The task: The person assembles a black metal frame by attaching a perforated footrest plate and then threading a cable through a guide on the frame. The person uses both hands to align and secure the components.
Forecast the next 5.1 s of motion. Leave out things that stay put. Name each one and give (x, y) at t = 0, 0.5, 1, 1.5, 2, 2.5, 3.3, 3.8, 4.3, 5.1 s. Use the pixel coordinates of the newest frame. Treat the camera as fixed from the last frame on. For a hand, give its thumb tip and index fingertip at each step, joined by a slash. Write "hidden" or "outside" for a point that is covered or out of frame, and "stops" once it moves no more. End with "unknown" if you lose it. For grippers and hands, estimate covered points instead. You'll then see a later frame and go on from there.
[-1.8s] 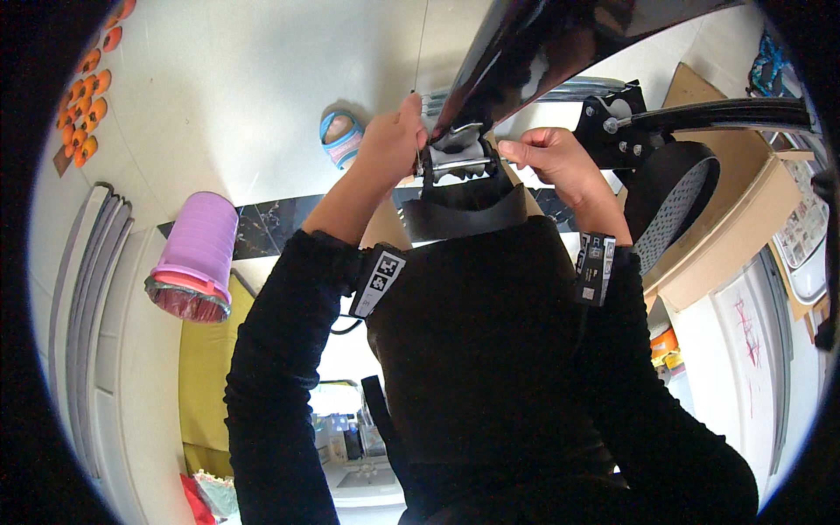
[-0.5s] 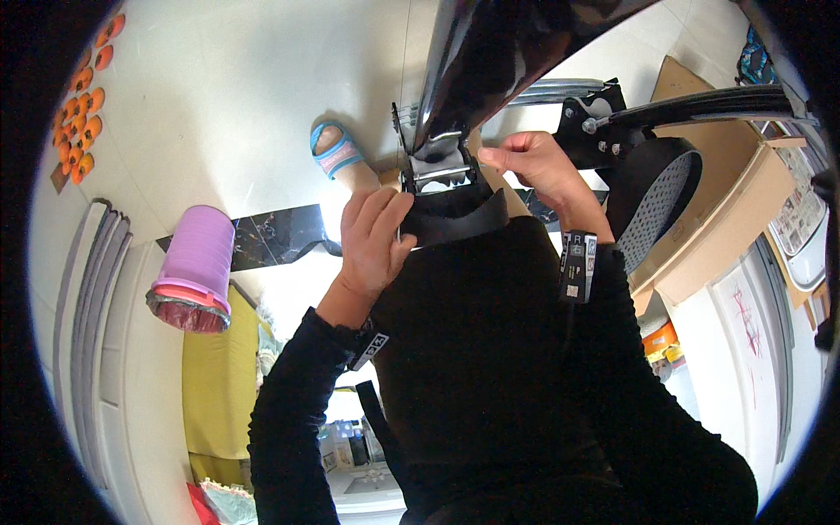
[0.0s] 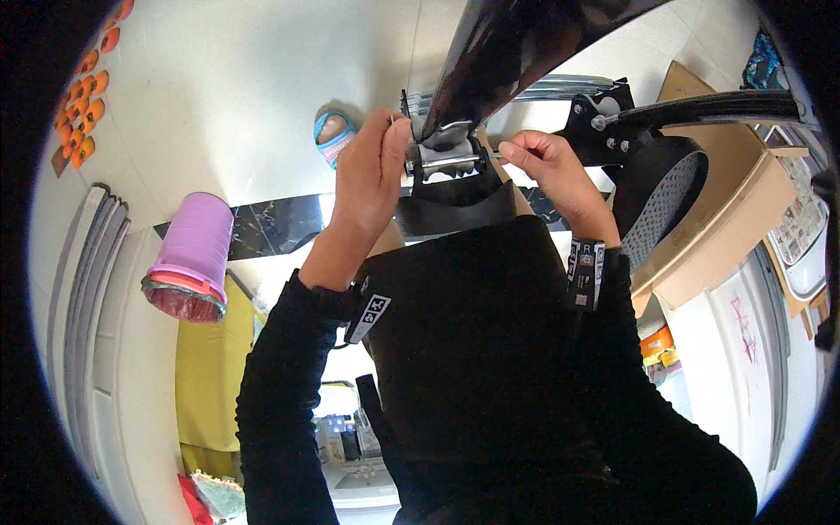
left hand: (396, 125)/(402, 136) (377, 114)/(389, 135) (403, 93)/(403, 127) (409, 95)/(405, 130) (404, 118)/(402, 133) (382, 98)/(391, 127) (378, 104)/(393, 128) (396, 99)/(412, 117) (409, 97)/(417, 122) (409, 101)/(417, 126)

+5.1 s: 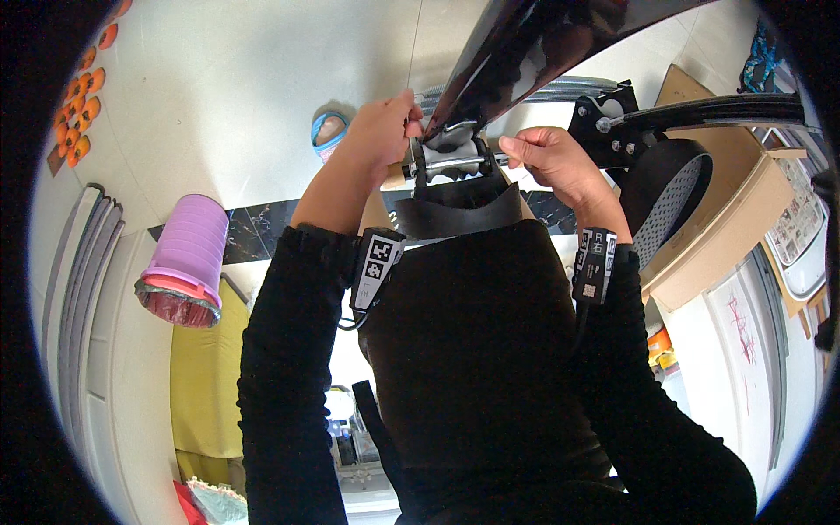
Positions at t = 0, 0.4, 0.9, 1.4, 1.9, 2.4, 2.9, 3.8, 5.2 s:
left hand: (411, 101)/(418, 127) (408, 97)/(416, 124) (406, 96)/(415, 123) (419, 97)/(419, 125) (406, 101)/(418, 126) (410, 99)/(420, 128) (408, 99)/(420, 125) (395, 110)/(406, 130) (406, 90)/(414, 128)

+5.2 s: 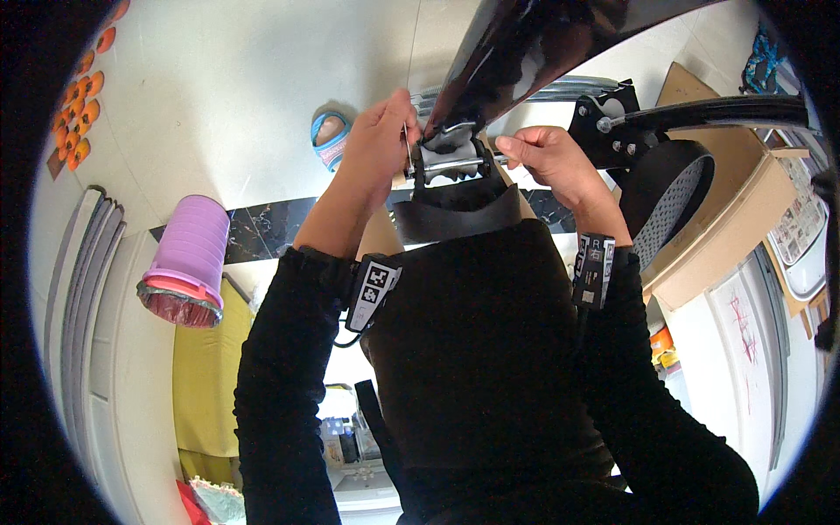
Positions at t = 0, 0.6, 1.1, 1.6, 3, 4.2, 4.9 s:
left hand: (405, 91)/(414, 129) (406, 91)/(411, 134) (417, 117)/(419, 134) (419, 124)/(424, 143) (387, 89)/(401, 123) (400, 89)/(414, 129) (407, 89)/(418, 129)
right hand: (499, 139)/(509, 160) (500, 140)/(512, 160) (498, 140)/(508, 158) (506, 153)/(508, 158) (518, 139)/(520, 161) stops

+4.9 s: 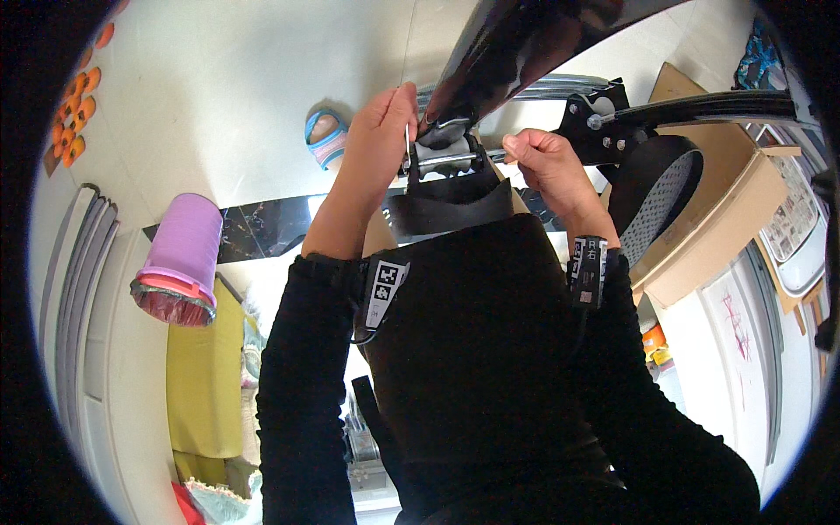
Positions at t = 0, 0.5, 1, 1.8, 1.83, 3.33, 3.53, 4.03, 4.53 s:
flat metal wrench: (407, 143) (400, 143) (402, 145) (404, 197) (404, 197) (400, 150) stops
left hand: (400, 87)/(411, 126) (394, 88)/(404, 128) (395, 91)/(404, 130) (418, 218)/(416, 193) (415, 219)/(415, 192) (392, 103)/(395, 131) (395, 107)/(389, 121) (397, 90)/(400, 126) (394, 89)/(401, 116)

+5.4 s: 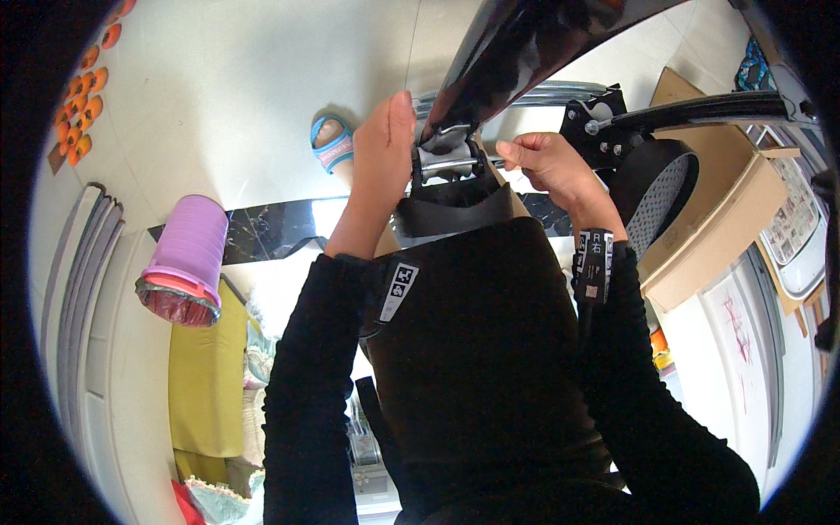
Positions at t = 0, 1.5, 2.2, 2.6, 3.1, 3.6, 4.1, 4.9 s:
flat metal wrench: hidden (409, 156) (411, 184) (392, 160) (398, 155) (401, 152) (403, 151) (394, 155)
left hand: (401, 99)/(407, 122) (401, 99)/(407, 125) (441, 216)/(425, 193) (364, 130)/(384, 153) (397, 138)/(395, 139) (408, 126)/(394, 143) (396, 101)/(401, 139) (411, 151)/(407, 167)

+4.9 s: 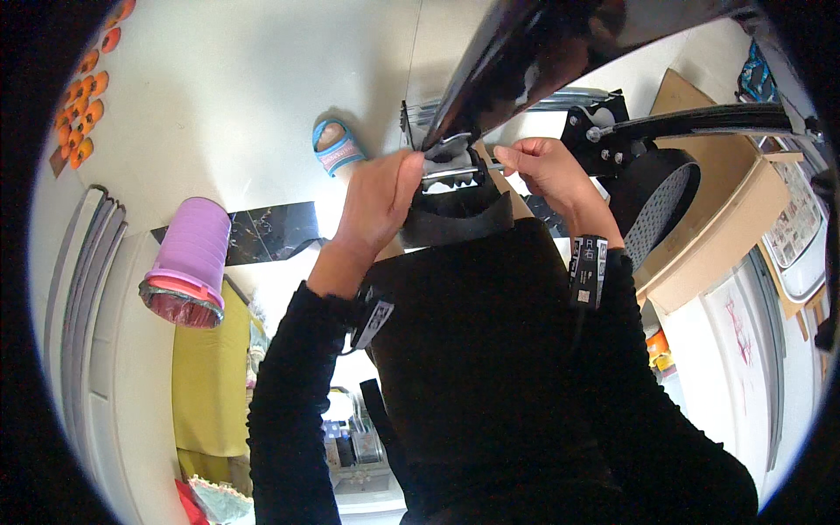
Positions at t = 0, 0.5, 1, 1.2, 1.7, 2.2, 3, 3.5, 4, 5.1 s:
left hand: (413, 159)/(409, 174) (377, 121)/(385, 148) (406, 130)/(401, 148) (399, 148)/(399, 145) (408, 113)/(405, 147) (405, 107)/(407, 148) (406, 105)/(408, 143) (406, 104)/(411, 142) (404, 107)/(410, 145) (410, 110)/(412, 131)

